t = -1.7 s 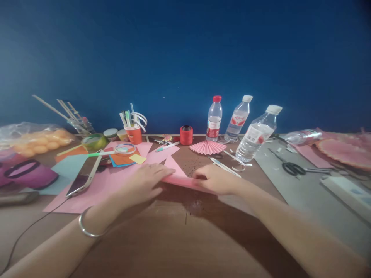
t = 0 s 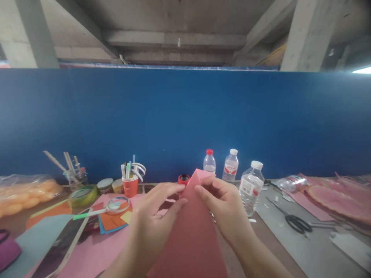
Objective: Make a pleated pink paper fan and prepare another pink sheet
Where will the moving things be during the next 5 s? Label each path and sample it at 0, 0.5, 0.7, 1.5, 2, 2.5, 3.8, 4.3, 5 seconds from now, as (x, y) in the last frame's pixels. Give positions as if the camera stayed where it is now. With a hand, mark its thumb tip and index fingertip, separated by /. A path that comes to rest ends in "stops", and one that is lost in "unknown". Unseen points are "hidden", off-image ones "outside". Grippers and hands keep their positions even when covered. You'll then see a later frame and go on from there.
folded pink paper sheet: (192, 236) (187, 243) (186, 244) (187, 246) (194, 251) (193, 252) (189, 250) (190, 242) (183, 246)
left hand: (180, 198)/(185, 190) (181, 196)/(185, 196) (182, 196)/(187, 197) (183, 197)/(191, 192) (192, 207)/(196, 209) (190, 207)/(196, 209) (189, 202)/(192, 200) (183, 194)/(184, 194) (180, 195)/(185, 196)
right hand: (195, 186)/(192, 191) (190, 194)/(187, 194) (193, 191)/(190, 192) (190, 194)/(189, 199) (193, 200)/(192, 204) (196, 191)/(192, 202) (192, 192)/(196, 202) (197, 189)/(197, 187) (188, 192)/(187, 204)

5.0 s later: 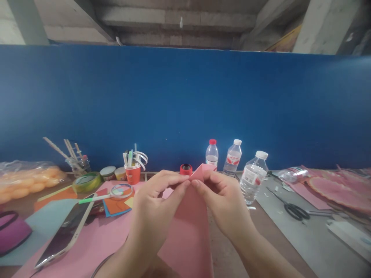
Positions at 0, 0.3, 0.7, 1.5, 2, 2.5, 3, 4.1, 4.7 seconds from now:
folded pink paper sheet: (189, 230) (190, 230) (189, 233) (196, 242) (188, 240) (181, 238) (178, 235) (182, 231) (185, 232)
left hand: (185, 182)/(190, 183) (185, 182)/(189, 184) (187, 184)/(188, 189) (193, 196)/(200, 203) (193, 192)/(193, 200) (188, 193)/(190, 201) (180, 191)/(186, 202) (163, 258)/(175, 260) outside/(187, 260)
right hand: (194, 179)/(192, 191) (193, 182)/(189, 189) (196, 183)/(199, 171) (202, 189)/(201, 197) (212, 178)/(207, 170) (208, 173)/(202, 179) (209, 170)/(204, 175) (208, 250)/(204, 239) (189, 246)/(186, 218)

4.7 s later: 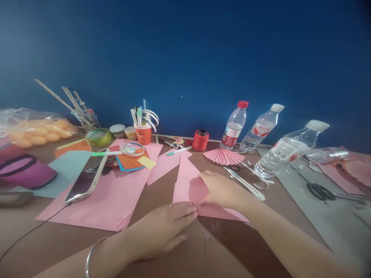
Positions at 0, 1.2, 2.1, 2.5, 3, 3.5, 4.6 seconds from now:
folded pink paper sheet: (197, 193) (201, 199) (202, 200) (202, 199) (203, 200) (204, 198) (207, 195)
left hand: (181, 237)/(199, 217) (183, 235)/(195, 217) (179, 231)/(187, 220) (176, 223)/(182, 216) (192, 240)/(200, 215) (212, 247)/(215, 219) (195, 207)/(191, 209)
right hand: (200, 205)/(198, 181) (199, 189)/(211, 192) (200, 189)/(211, 193) (201, 190)/(210, 194) (201, 190)/(208, 195) (202, 191)/(207, 195) (203, 188)/(205, 185)

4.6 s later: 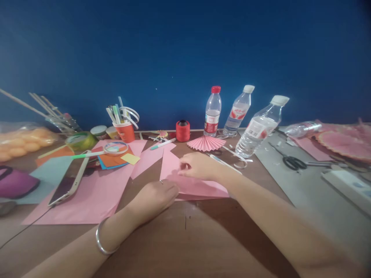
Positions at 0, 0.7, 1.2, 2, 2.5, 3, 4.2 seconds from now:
folded pink paper sheet: (185, 181) (175, 168) (155, 172) (172, 144) (177, 141) (178, 146) (191, 207)
left hand: (174, 194)/(173, 196) (156, 162)/(160, 150) (139, 141)/(142, 138) (148, 144)/(148, 129) (147, 150)/(152, 145) (147, 155)/(153, 150) (154, 177)/(171, 171)
right hand: (180, 175)/(183, 172) (200, 154)/(201, 166) (212, 135)/(209, 145) (220, 121)/(215, 123) (210, 135)/(207, 138) (204, 138)/(203, 144) (192, 206)/(192, 195)

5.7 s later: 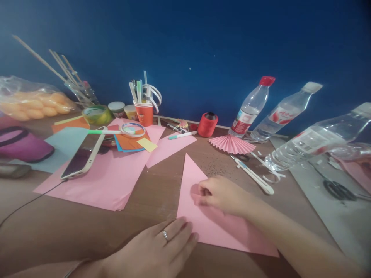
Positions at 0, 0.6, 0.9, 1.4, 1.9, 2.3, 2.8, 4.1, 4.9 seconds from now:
folded pink paper sheet: (209, 216) (210, 216) (209, 216) (210, 216) (209, 216) (209, 216) (210, 214) (211, 209) (211, 207)
left hand: (182, 261)/(196, 241) (177, 264)/(199, 243) (179, 262)/(199, 242) (186, 261)/(199, 241) (180, 261)/(195, 243) (165, 250)/(182, 241) (176, 260)/(195, 244) (212, 263)/(225, 245) (227, 269)/(243, 247)
right hand: (198, 201)/(207, 202) (198, 201)/(207, 201) (199, 201)/(208, 201) (201, 201)/(209, 201) (201, 200)/(209, 201) (199, 201)/(209, 200) (200, 202)/(208, 201) (200, 201)/(205, 197) (201, 199)/(204, 195)

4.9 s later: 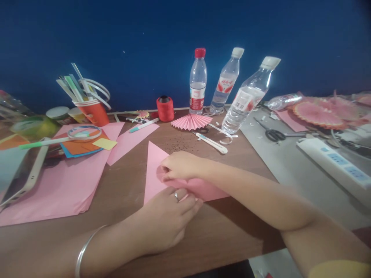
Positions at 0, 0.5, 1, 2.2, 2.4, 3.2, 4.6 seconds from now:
folded pink paper sheet: (174, 182) (173, 180) (176, 174) (178, 187) (167, 180) (167, 176) (163, 178)
left hand: (188, 223)/(202, 203) (188, 216)/(208, 202) (200, 216)/(214, 200) (153, 199)/(163, 178) (150, 193)/(159, 172) (148, 190)/(155, 168) (156, 172)/(164, 152)
right hand: (164, 179)/(169, 175) (163, 179)/(169, 175) (183, 173)/(185, 168) (182, 176)/(183, 169) (166, 171)/(164, 168) (190, 185)/(188, 158) (159, 186)/(157, 159)

